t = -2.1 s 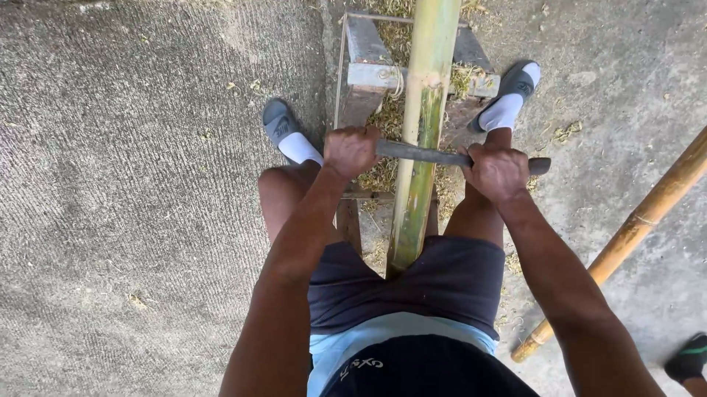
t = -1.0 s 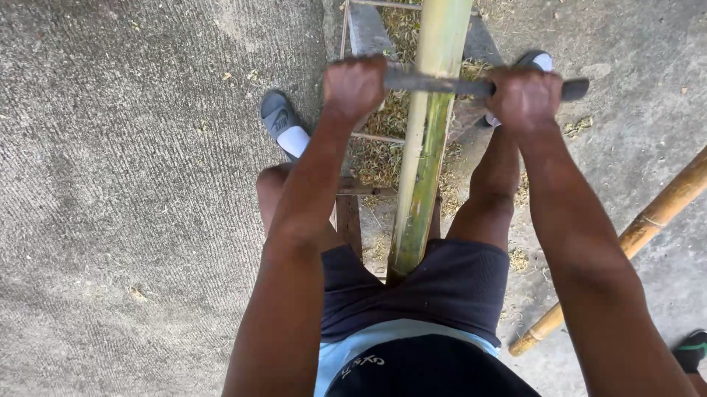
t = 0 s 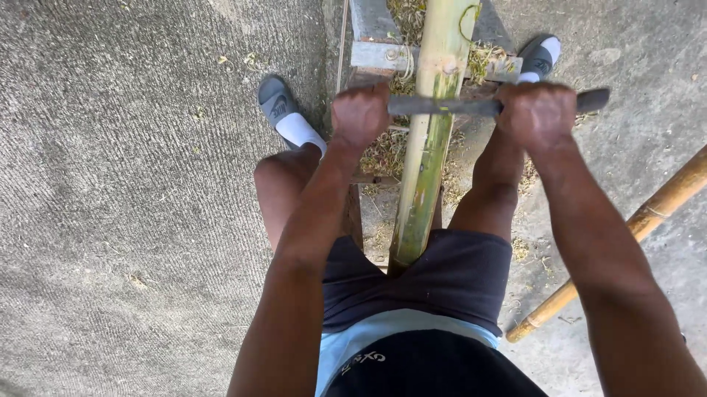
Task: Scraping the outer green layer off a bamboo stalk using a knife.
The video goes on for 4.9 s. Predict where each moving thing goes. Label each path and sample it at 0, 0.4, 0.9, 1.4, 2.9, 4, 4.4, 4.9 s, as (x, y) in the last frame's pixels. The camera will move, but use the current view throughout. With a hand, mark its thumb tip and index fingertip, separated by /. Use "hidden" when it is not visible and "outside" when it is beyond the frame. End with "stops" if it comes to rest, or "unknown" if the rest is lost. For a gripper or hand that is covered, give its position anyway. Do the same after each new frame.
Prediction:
long dark metal knife: (466, 107) (463, 130) (463, 145) (486, 88) (490, 68) (465, 84) (465, 83) (461, 70)
left hand: (382, 87)/(379, 93) (380, 132)/(376, 126) (384, 157)/(375, 152) (393, 102)/(389, 98) (389, 81)/(387, 81) unknown
right hand: (501, 93)/(510, 103) (494, 116)/(502, 119) (490, 132)/(498, 136) (519, 82)/(523, 84) (527, 56)/(523, 61) (478, 100)/(487, 117) (473, 108)/(481, 121) (472, 102)/(481, 113)

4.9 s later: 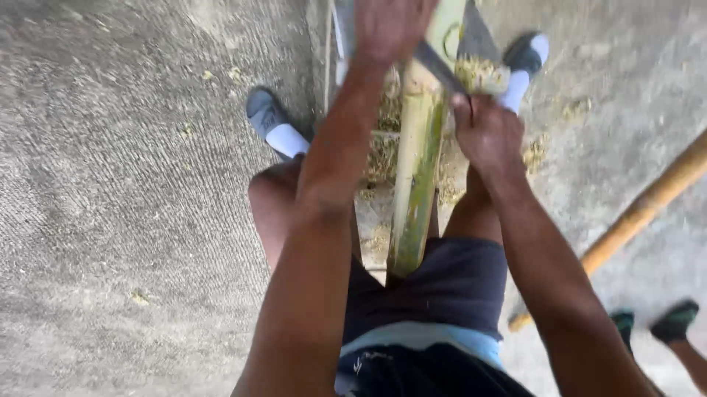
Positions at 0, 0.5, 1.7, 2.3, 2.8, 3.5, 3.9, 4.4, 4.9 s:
long dark metal knife: (446, 77) (450, 90) (451, 93) (454, 100) (451, 111) (444, 129) (448, 206) (439, 142) (436, 120)
left hand: (436, 7)/(419, 27) (422, 17)/(409, 15) outside/(418, 27) (448, 16)/(418, 41) (449, 16)/(418, 43) (433, 52)/(406, 77) (422, 161)/(406, 168) (396, 139)/(377, 129) (396, 119)/(373, 112)
right hand: (458, 111)/(469, 120) (457, 113)/(472, 111) (461, 109)/(473, 112) (457, 121)/(465, 128) (461, 117)/(459, 119) (448, 139)/(460, 151) (451, 214)/(464, 219) (450, 148)/(463, 150) (447, 130)/(463, 134)

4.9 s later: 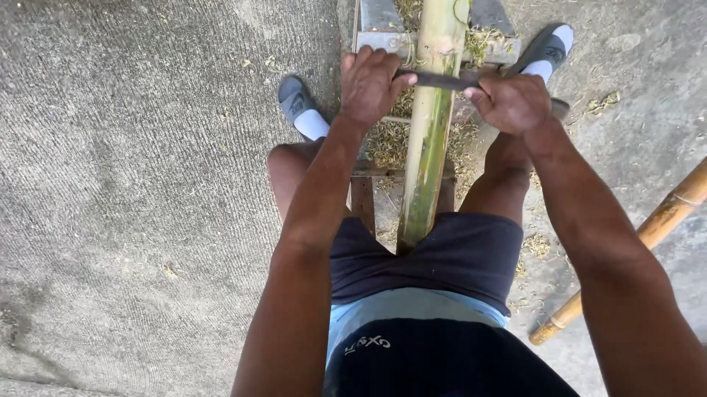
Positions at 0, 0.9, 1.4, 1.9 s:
long dark metal knife: (455, 84) (468, 112) (457, 144) (449, 234)
left hand: (417, 79)/(395, 79) (426, 110)/(406, 109) (412, 140)/(392, 133) (413, 225)/(394, 216)
right hand: (466, 94)/(481, 100) (475, 122)/(496, 132) (461, 148)/(484, 155) (459, 236)/(476, 241)

